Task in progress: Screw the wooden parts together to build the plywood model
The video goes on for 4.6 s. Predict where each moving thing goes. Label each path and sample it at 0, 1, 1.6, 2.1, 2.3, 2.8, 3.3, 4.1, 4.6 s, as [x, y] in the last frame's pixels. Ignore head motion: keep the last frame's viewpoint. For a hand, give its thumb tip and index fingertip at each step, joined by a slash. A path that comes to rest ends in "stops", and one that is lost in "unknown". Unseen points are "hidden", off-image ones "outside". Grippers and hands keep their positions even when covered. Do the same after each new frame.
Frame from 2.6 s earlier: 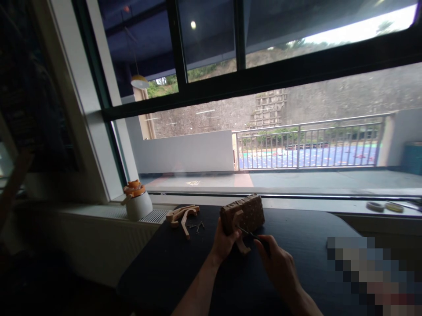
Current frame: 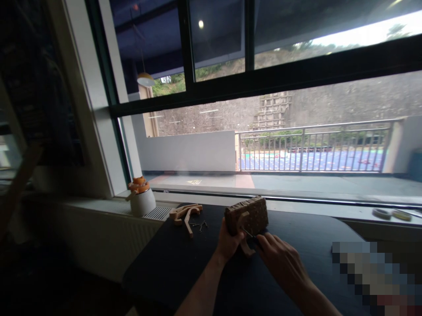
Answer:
black-handled screwdriver: [258, 241] [257, 235] [261, 240] [261, 238] [262, 242] [266, 239] [258, 244] [260, 243] [262, 240]
right hand: [260, 243]/[258, 244] [260, 237]/[257, 242] [265, 248]/[256, 239] [271, 247]/[259, 244] [267, 246]/[261, 246] [265, 238]/[259, 235] [268, 250]/[257, 243] [267, 249]/[257, 244] [261, 236]/[261, 246]

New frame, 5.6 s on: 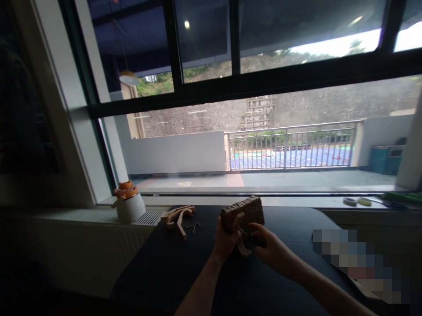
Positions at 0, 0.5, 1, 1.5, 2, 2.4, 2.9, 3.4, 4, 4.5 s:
right hand: [255, 246]/[247, 226] [257, 240]/[249, 236] [259, 242]/[252, 242] [254, 231]/[254, 237] [259, 243]/[253, 244] [253, 239]/[252, 244] [254, 240]/[248, 238] [261, 242]/[251, 236] [254, 232]/[253, 242] [256, 242]/[249, 241]

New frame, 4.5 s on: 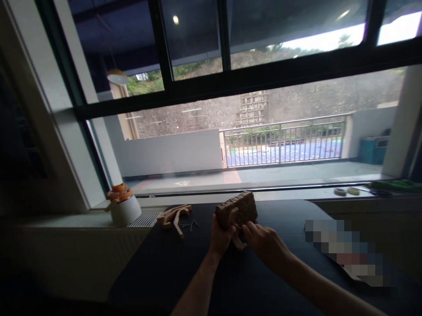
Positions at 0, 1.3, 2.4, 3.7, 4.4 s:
brown woven block with curved wooden leg: [237, 211] [246, 219] [256, 241] [254, 237] [254, 237]
black-handled screwdriver: [245, 231] [256, 234] [230, 212] [234, 214] [234, 214]
left hand: [233, 226]/[226, 217] [236, 225]/[229, 216] [232, 230]/[228, 229] [231, 231]/[235, 228] [225, 223]/[230, 221]
right hand: [251, 235]/[244, 235] [255, 239]/[252, 230] [230, 208]/[232, 209] [232, 205]/[236, 209] [232, 204]/[236, 209]

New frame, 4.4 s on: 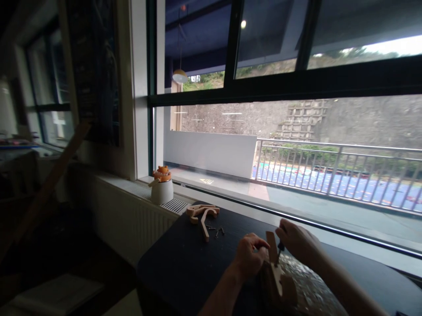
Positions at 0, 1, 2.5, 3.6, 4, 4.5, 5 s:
left hand: [264, 249]/[272, 249] [266, 248]/[272, 244] [279, 256]/[283, 257] [280, 255]/[282, 262] [281, 255]/[283, 264] [281, 256]/[283, 268] [281, 257]/[285, 267]

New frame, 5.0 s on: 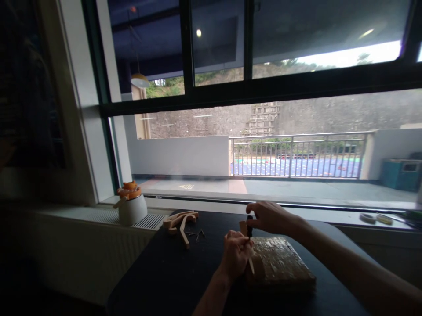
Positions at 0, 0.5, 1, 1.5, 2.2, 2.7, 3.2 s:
right hand: [249, 220]/[249, 218] [250, 221]/[250, 217] [247, 216]/[247, 216] [242, 218]/[245, 219] [246, 219]/[250, 223] [248, 222]/[251, 225] [248, 223]/[252, 226]

